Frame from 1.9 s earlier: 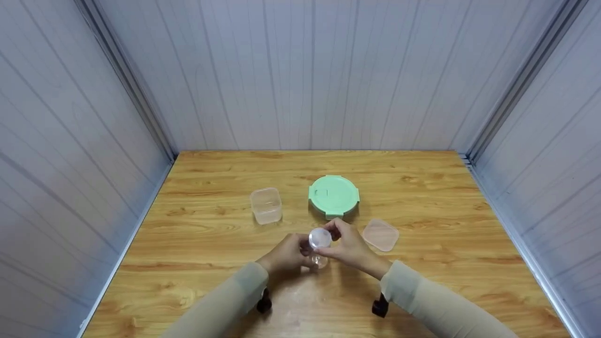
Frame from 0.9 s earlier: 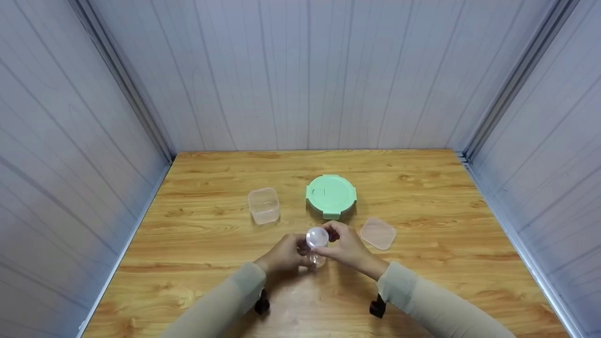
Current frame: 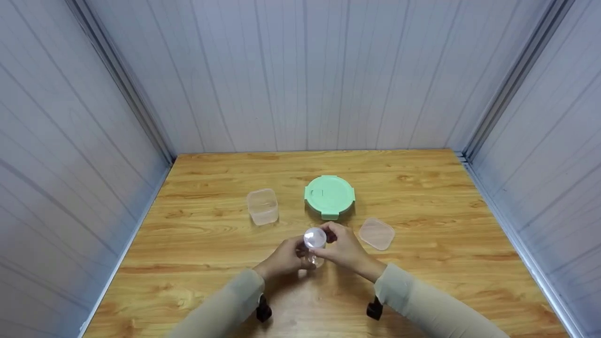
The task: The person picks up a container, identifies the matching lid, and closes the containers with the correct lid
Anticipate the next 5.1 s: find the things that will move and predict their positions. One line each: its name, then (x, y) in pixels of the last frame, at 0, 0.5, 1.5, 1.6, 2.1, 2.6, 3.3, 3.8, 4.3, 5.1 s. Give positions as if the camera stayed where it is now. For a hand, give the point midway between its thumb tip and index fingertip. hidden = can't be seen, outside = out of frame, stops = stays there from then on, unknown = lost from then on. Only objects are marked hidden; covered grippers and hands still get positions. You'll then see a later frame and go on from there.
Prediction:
small clear bottle with round cap: (315, 249) (315, 248) (295, 240) (292, 238) (278, 236) (260, 234) (238, 232) (223, 228) (214, 225) (211, 225)
left hand: (315, 251) (317, 247) (296, 239) (294, 239) (281, 237) (262, 236) (241, 231) (225, 228) (217, 226) (214, 226)
right hand: (309, 240) (309, 240) (317, 224) (319, 222) (325, 219) (328, 220) (322, 223) (315, 224) (309, 224) (301, 219)

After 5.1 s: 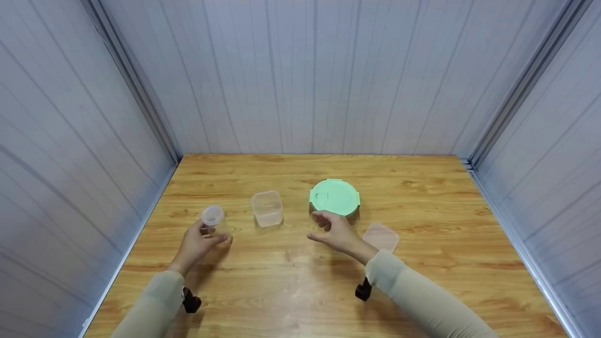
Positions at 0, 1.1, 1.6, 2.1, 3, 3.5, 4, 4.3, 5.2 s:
left hand: (219, 226) (219, 231) (217, 228) (216, 224) (212, 206) (220, 202) (233, 201) (241, 202) (248, 199)
right hand: (306, 222) (303, 217) (301, 216) (301, 215) (298, 213) (294, 210) (291, 202) (286, 198) (279, 192)

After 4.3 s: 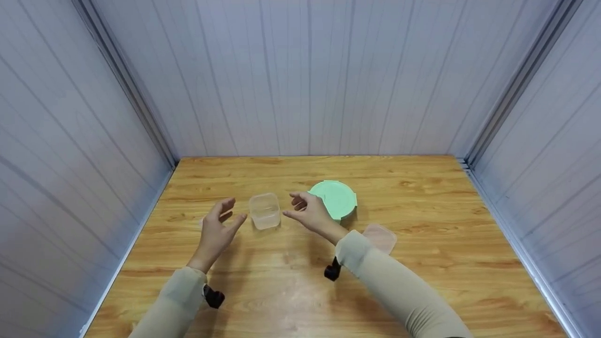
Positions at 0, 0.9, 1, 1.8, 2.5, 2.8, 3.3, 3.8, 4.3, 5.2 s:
left hand: (238, 205) (246, 202) (246, 201) (247, 206) (247, 207) (247, 207) (250, 207) (249, 205) (249, 205) (261, 210)

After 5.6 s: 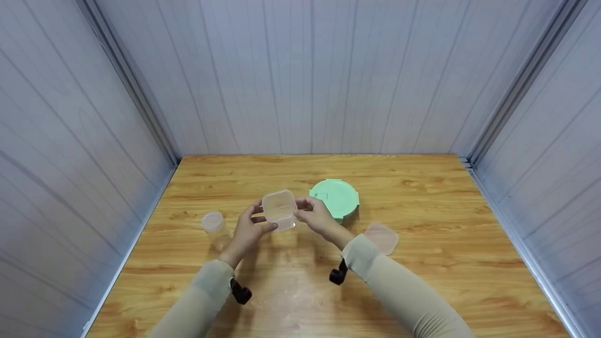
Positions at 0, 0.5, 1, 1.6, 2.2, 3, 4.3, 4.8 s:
clear square plastic container: (280, 210) (285, 212) (294, 218) (305, 226) (316, 231) (328, 243) (335, 254) (334, 254)
left hand: (269, 211) (275, 213) (284, 220) (295, 227) (306, 233) (317, 242) (324, 255) (323, 252)
right hand: (290, 206) (295, 208) (305, 215) (317, 224) (327, 233) (340, 246) (348, 258) (348, 256)

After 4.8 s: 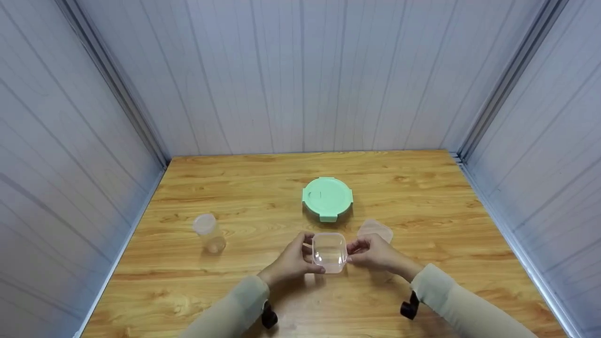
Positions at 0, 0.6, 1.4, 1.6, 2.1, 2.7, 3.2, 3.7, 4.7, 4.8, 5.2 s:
translucent square lid: (376, 232) (376, 232) (376, 232) (376, 232) (374, 235) (374, 235) (375, 234) (375, 233) (372, 230) (370, 229) (362, 224)
left hand: (318, 251) (320, 252) (320, 255) (320, 255) (320, 256) (320, 255) (320, 254) (318, 248) (315, 225) (315, 222) (315, 218)
right hand: (344, 254) (360, 241) (375, 232) (377, 230) (378, 231) (376, 231) (377, 230) (378, 231) (373, 228) (371, 226) (365, 221)

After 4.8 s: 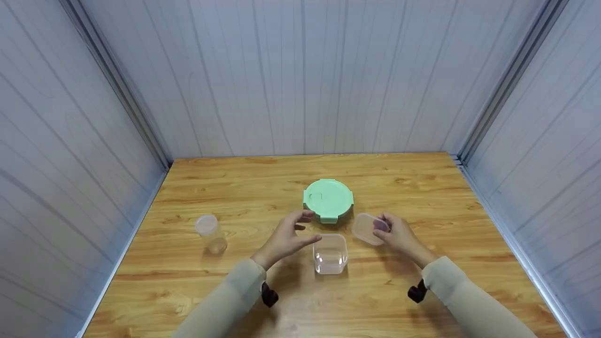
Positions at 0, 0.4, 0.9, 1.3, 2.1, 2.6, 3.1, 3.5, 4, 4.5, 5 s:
translucent square lid: (370, 229) (362, 224) (352, 222) (343, 224) (337, 226) (334, 230) (333, 235) (333, 238) (333, 235) (334, 241) (331, 248)
left hand: (316, 223) (315, 219) (323, 219) (327, 219) (325, 223) (322, 226) (320, 232) (321, 233) (323, 234) (323, 239) (321, 246)
right hand: (371, 227) (365, 223) (355, 222) (345, 223) (337, 225) (332, 229) (332, 232) (331, 236) (332, 237) (332, 243) (330, 250)

